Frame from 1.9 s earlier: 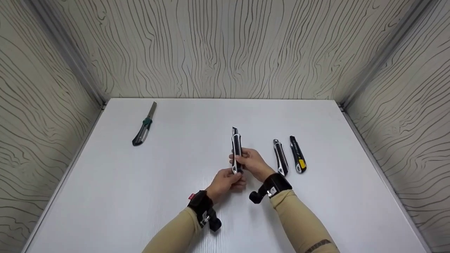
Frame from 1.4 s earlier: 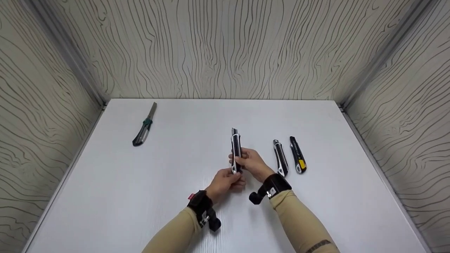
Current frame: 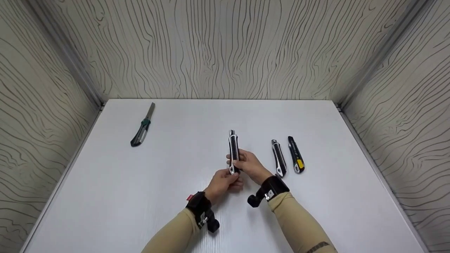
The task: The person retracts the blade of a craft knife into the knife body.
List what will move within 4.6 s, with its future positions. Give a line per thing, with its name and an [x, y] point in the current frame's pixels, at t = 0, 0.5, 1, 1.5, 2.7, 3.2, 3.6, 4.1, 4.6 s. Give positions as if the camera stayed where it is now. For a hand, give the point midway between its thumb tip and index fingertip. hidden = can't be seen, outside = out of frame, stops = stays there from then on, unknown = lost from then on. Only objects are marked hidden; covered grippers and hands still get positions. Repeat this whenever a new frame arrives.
black and silver craft knife: [234, 153] [234, 153] [243, 153] [263, 153] [264, 157] [264, 158] [261, 154] stops
left hand: [245, 181] [244, 181] [252, 182] [268, 184] [254, 182] [250, 183] [245, 180] [220, 168] [164, 149]
right hand: [237, 163] [237, 163] [245, 162] [262, 165] [268, 167] [271, 170] [273, 168] [254, 159] [216, 165]

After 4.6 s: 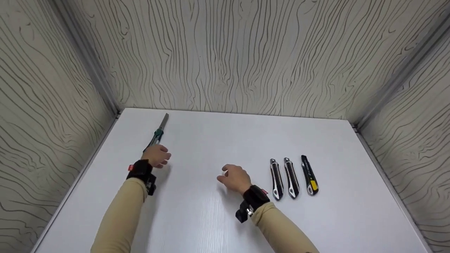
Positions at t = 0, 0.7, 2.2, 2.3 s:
green and grey craft knife: [156, 138] [155, 138] [164, 138] [171, 139]
left hand: [175, 160] [153, 162] [164, 160] [169, 161]
right hand: [226, 180] [210, 182] [218, 182] [221, 182]

